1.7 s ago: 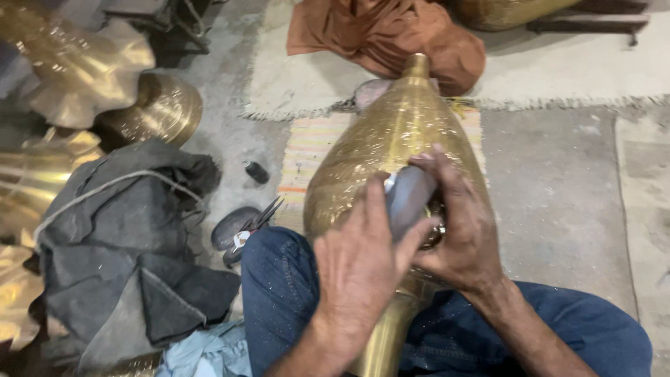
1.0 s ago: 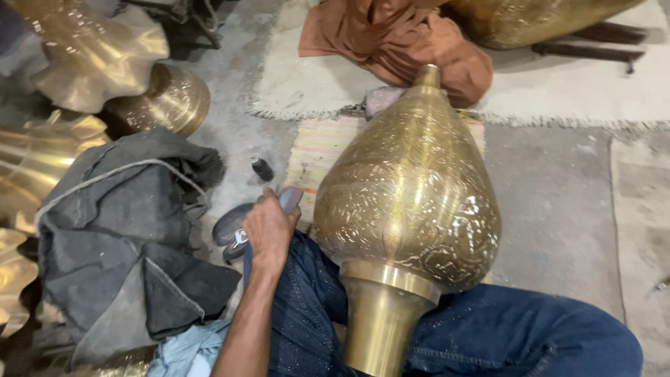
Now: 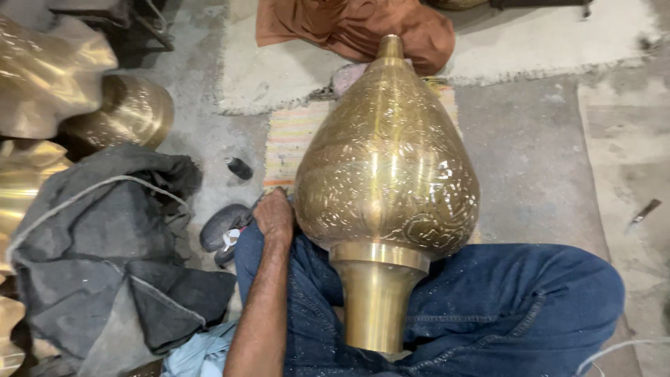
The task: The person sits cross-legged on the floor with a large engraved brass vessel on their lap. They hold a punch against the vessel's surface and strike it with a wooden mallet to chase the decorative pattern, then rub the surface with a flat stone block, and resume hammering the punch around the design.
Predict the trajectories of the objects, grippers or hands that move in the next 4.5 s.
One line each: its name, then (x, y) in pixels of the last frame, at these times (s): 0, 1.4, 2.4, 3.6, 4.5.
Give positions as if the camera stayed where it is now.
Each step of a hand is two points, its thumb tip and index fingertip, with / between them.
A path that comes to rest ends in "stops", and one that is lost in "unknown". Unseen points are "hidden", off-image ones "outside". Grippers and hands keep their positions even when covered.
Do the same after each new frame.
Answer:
dark metal punch: hidden hidden hidden (293, 231) (345, 197)
left hand: (282, 190)/(281, 190) (281, 190)/(283, 192) (280, 191)/(283, 194) (308, 231)/(299, 228) (361, 212)/(353, 189)

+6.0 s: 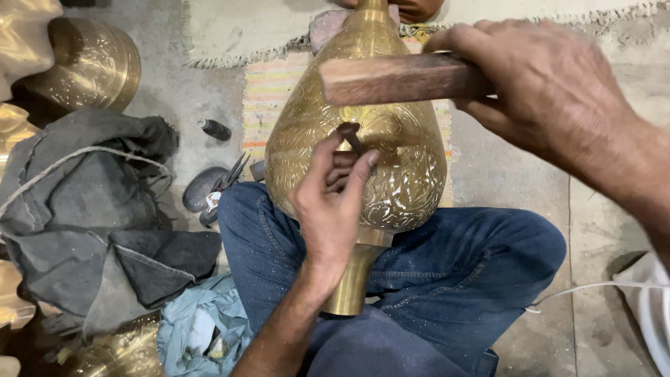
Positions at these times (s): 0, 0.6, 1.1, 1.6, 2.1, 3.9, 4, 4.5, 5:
wooden mallet stick: (429, 79) (405, 53) (425, 82) (423, 52) (409, 68) hidden (418, 96) (416, 103) (417, 104)
right hand: (460, 97)/(451, 44) (440, 73)/(446, 37) (449, 66)/(437, 26) (454, 77)/(444, 25) (442, 70)/(461, 52) unknown

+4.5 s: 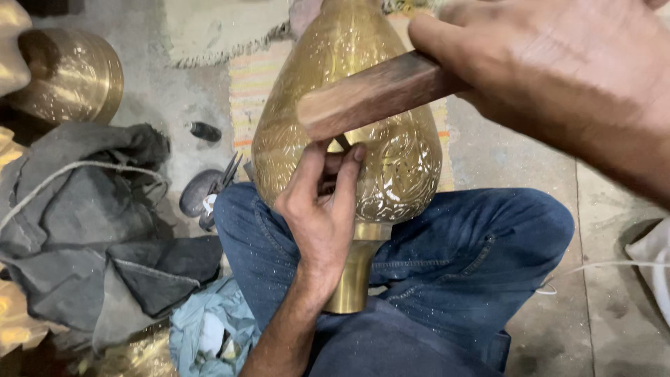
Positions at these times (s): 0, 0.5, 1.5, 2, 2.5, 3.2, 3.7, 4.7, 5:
dark metal punch: (342, 141) (345, 142) (351, 141) (355, 142) (355, 142) (356, 143) (365, 104) (389, 110) (389, 109)
wooden mallet stick: (403, 84) (404, 85) (419, 85) (429, 85) (434, 90) (443, 94) (439, 107) (510, 41) (492, 62)
left hand: (354, 154)/(335, 129) (355, 156)/(336, 126) (359, 155)/(343, 126) (363, 157)/(349, 129) (362, 158)/(349, 127) (364, 159)/(353, 124) (366, 135)/(357, 96) (387, 142)/(382, 113) (387, 139)/(382, 111)
right hand: (443, 72)/(449, 57) (449, 73)/(452, 58) (451, 74)/(475, 51) (469, 83)/(480, 53) (480, 88)/(485, 62) (482, 96)/(489, 66) (460, 126)/(471, 105) (486, 93)/(492, 72) (487, 97)/(512, 77)

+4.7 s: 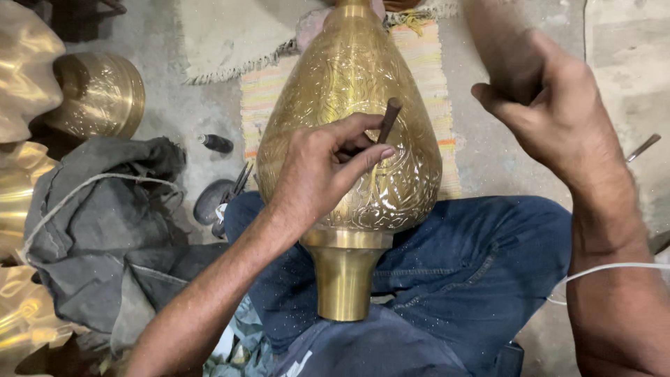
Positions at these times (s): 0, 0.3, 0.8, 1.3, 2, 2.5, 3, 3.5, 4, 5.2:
wooden mallet stick: (508, 52) (490, 73) (468, 98) (523, 59) (560, 42) (501, 82) (472, 109) (488, 102) (575, 94) (472, 112)
right hand: (486, 104)/(490, 83) (487, 107)/(511, 87) (480, 116)/(491, 90) (490, 89)/(493, 72) (499, 89)/(517, 69) (482, 117)/(498, 96) (478, 128)/(496, 105) (492, 121)/(505, 97) (551, 82)/(554, 83) (493, 135)/(504, 113)

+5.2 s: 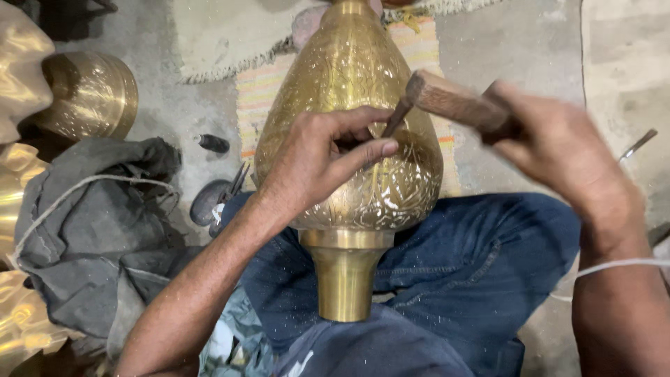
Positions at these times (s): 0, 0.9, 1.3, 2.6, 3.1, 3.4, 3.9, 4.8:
dark metal punch: (397, 117) (396, 117) (396, 118) (399, 122) (403, 123) (403, 124) (405, 127) (288, 106)
wooden mallet stick: (471, 109) (486, 103) (489, 100) (476, 113) (493, 106) (522, 82) (483, 113) (465, 122)
left hand: (389, 149)/(386, 117) (391, 151)/(389, 115) (390, 150)/(390, 114) (393, 152)/(396, 117) (391, 155)/(397, 119) (392, 153)/(398, 118) (391, 157)/(399, 124) (313, 126)/(304, 93)
right hand: (492, 132)/(504, 110) (497, 124)/(512, 107) (501, 117)/(517, 102) (484, 128)/(494, 116) (490, 129)/(505, 111) (487, 122)/(501, 106) (488, 128)/(502, 113) (479, 128)/(489, 108)

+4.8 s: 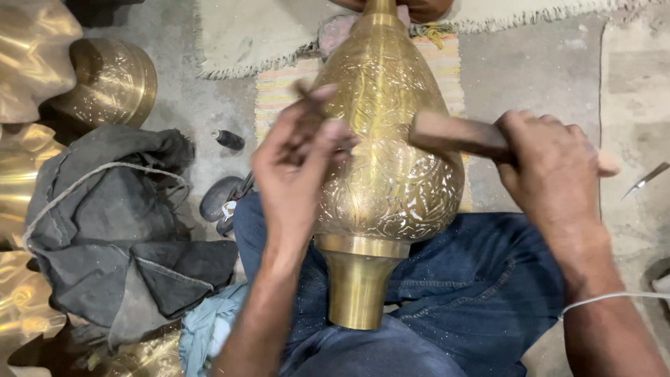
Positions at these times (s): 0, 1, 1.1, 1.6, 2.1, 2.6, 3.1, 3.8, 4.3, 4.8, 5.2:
dark metal punch: (319, 110) (403, 117) stops
wooden mallet stick: (487, 139) (482, 95) (485, 91) (485, 99) (494, 87) (512, 57) (500, 86) (481, 103) stops
left hand: (342, 132)/(335, 98) (400, 150)/(403, 120) (401, 151)/(403, 119) (399, 152)/(399, 124) (401, 150)/(399, 119) stops
right hand: (500, 147)/(512, 128) (488, 116)/(494, 83) (492, 118)/(501, 85) (497, 121)/(509, 96) (498, 121)/(512, 91) (494, 119)/(509, 100) (480, 124)/(494, 92) (489, 125)/(502, 94) (499, 129)/(504, 94) (494, 131)/(508, 98) (495, 126)/(510, 104)

